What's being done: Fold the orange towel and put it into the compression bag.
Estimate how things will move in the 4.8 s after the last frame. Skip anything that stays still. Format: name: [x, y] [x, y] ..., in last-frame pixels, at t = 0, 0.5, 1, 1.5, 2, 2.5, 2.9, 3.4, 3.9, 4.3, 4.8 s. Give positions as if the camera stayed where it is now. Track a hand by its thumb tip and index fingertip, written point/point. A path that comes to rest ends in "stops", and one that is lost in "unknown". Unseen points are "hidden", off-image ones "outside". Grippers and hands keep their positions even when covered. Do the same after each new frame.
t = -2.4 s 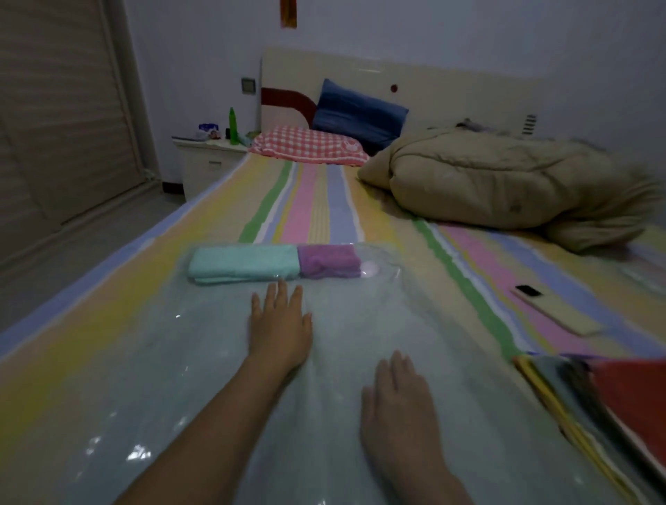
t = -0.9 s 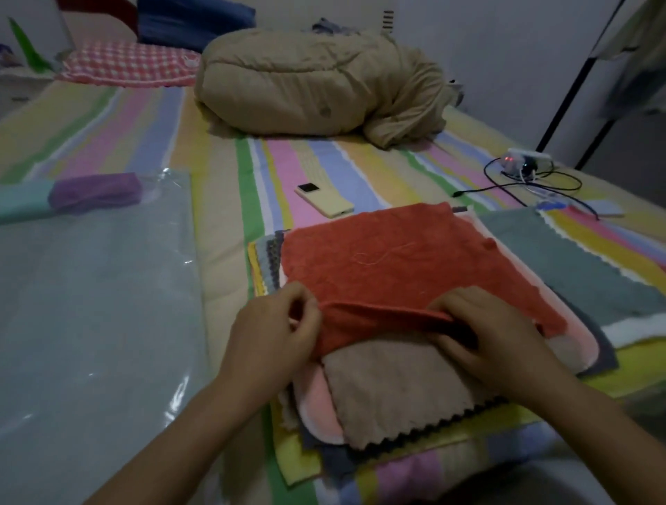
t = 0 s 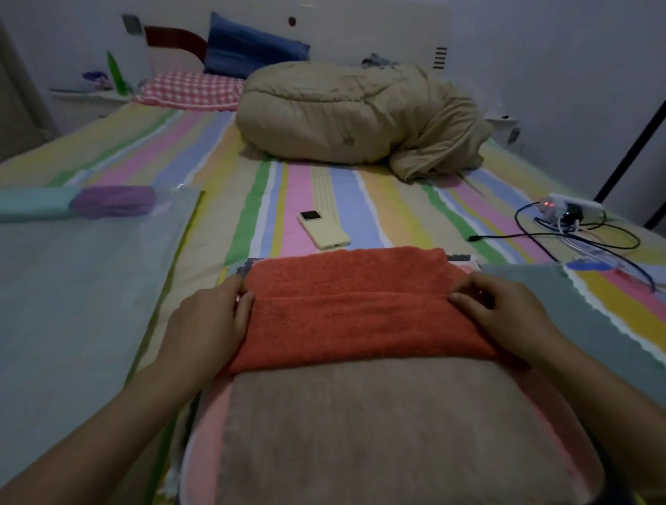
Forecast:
orange towel: [359, 309] [359, 310] [360, 319] [347, 318] [357, 320] [356, 317] [366, 320] [379, 312] [392, 320] [332, 316] [308, 318]
left hand: [250, 292]/[241, 298] [291, 265]/[294, 244] [260, 281]/[265, 269] [252, 269]/[253, 264] [239, 314]/[241, 307] [231, 358]/[243, 349] [216, 370]/[241, 357] [426, 345]/[405, 285] [419, 344]/[402, 291] [240, 296]/[271, 303] [254, 303]/[248, 299]
right hand: [448, 296]/[450, 298] [425, 262]/[414, 236] [467, 278]/[464, 271] [451, 294]/[449, 290] [473, 320]/[467, 311] [474, 329]/[466, 299] [520, 348]/[512, 346] [452, 302]/[437, 270] [455, 289]/[473, 288] [300, 260]/[307, 260] [352, 284]/[358, 289]

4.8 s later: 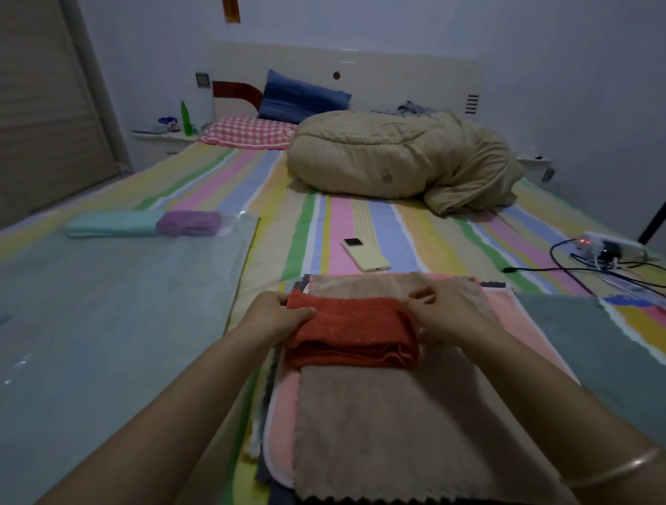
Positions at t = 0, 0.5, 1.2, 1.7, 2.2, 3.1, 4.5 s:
orange towel: [354, 331] [376, 331] [313, 327] [323, 336] [168, 335] [94, 385] [161, 288]
clear plastic compression bag: [114, 328] [114, 328] [114, 328] [114, 328] [114, 328] [61, 349] [19, 330]
left hand: [316, 309]/[309, 307] [352, 313]/[344, 271] [304, 294]/[316, 279] [321, 300]/[313, 310] [173, 304]/[192, 305] outside outside
right hand: [400, 298]/[404, 304] [389, 328]/[408, 312] [308, 321]/[312, 305] [317, 318]/[329, 319] [169, 326]/[160, 320] [82, 420]/[124, 366] [141, 291]/[179, 291]

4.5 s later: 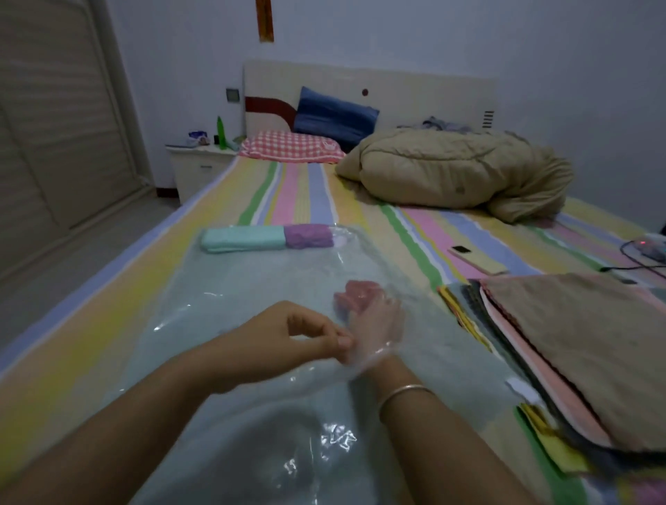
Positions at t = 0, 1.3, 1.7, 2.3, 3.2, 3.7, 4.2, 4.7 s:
orange towel: [357, 297] [337, 243] [337, 241] [349, 240] [344, 231] [342, 229] [341, 228] [352, 244]
clear plastic compression bag: [286, 338] [264, 282] [264, 282] [264, 282] [264, 282] [264, 282] [264, 282] [289, 320]
left hand: [354, 341]/[349, 361] [321, 275]/[319, 262] [323, 277]/[319, 262] [319, 256]/[308, 240] [322, 254]/[310, 241] [326, 253]/[309, 242] [324, 255]/[308, 245] [325, 268]/[322, 266]
right hand: [344, 300]/[369, 299] [334, 263]/[335, 237] [337, 258]/[343, 236] [328, 263]/[342, 246] [336, 247]/[326, 248] unknown

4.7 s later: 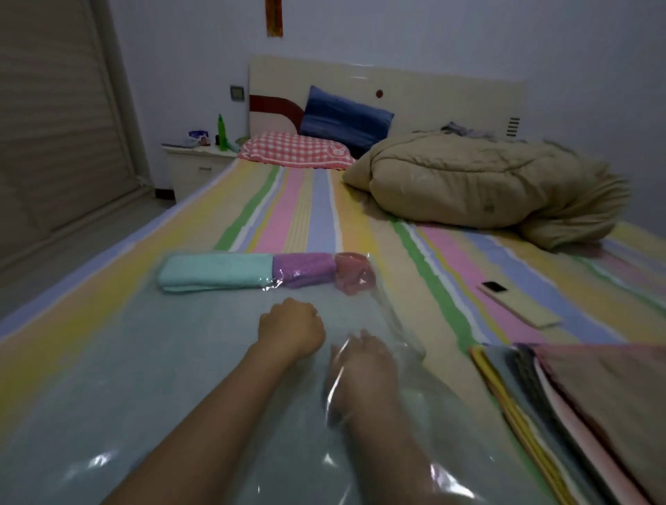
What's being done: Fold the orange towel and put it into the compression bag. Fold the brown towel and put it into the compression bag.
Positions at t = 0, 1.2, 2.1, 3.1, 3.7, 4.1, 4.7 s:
brown towel: [619, 401] outside [632, 406] [650, 397] [583, 390] [569, 388] [613, 416]
clear plastic compression bag: [265, 380] [272, 398] stops
left hand: [315, 315]/[312, 309] outside [570, 350]/[590, 382] outside [585, 365]/[611, 396] [595, 379]/[579, 364] [589, 406]/[574, 378]
right hand: [333, 355]/[343, 372] outside outside outside outside/[656, 466] outside outside

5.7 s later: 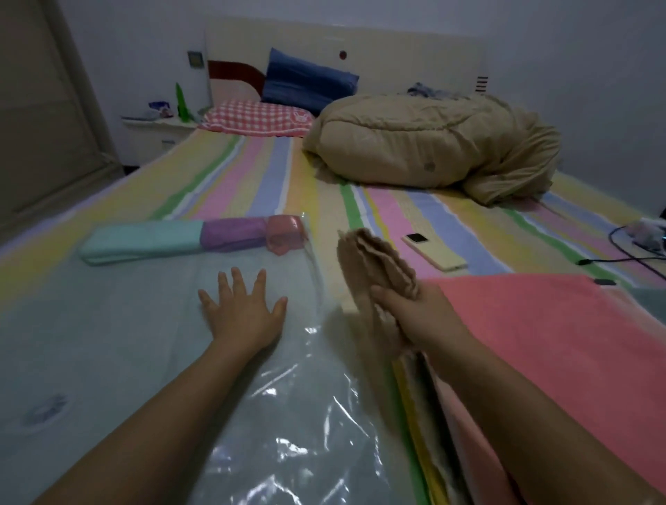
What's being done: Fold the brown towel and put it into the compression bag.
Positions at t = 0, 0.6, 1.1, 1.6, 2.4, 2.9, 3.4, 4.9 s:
brown towel: [382, 273] [318, 222] [310, 267] [310, 353] [264, 404] [233, 346] [188, 269] [163, 255]
clear plastic compression bag: [177, 359] [177, 359] [177, 359] [222, 331] [222, 318] [232, 333] [274, 303] [279, 290]
left hand: [285, 293]/[261, 268] [285, 243]/[255, 230] [249, 300]/[249, 295] [191, 491]/[205, 452] [180, 396]/[167, 415] [174, 309]/[183, 325] [92, 269]/[95, 261] [100, 282]/[104, 257]
right hand: [375, 289]/[370, 295] [307, 219]/[313, 229] [297, 258]/[298, 263] [289, 348]/[291, 350] [225, 450]/[239, 468] [165, 331]/[187, 318] [178, 247]/[185, 263] [123, 267]/[155, 252]

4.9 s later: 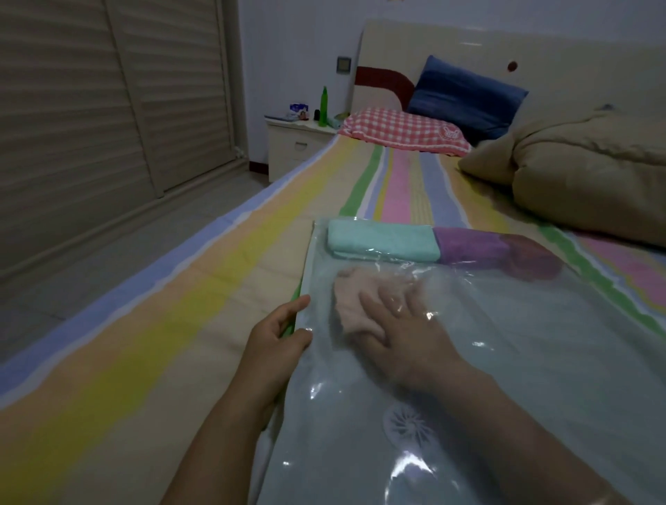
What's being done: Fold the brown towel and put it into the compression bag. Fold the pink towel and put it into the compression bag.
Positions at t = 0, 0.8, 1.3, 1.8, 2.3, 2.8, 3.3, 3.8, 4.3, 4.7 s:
brown towel: [369, 300] [350, 276] stops
pink towel: outside outside outside outside outside outside outside outside outside [656, 431]
clear plastic compression bag: [463, 359] [363, 370] stops
left hand: [308, 331]/[313, 295] [315, 370]/[302, 316] unknown
right hand: [354, 325]/[359, 293] [407, 448]/[391, 367] unknown

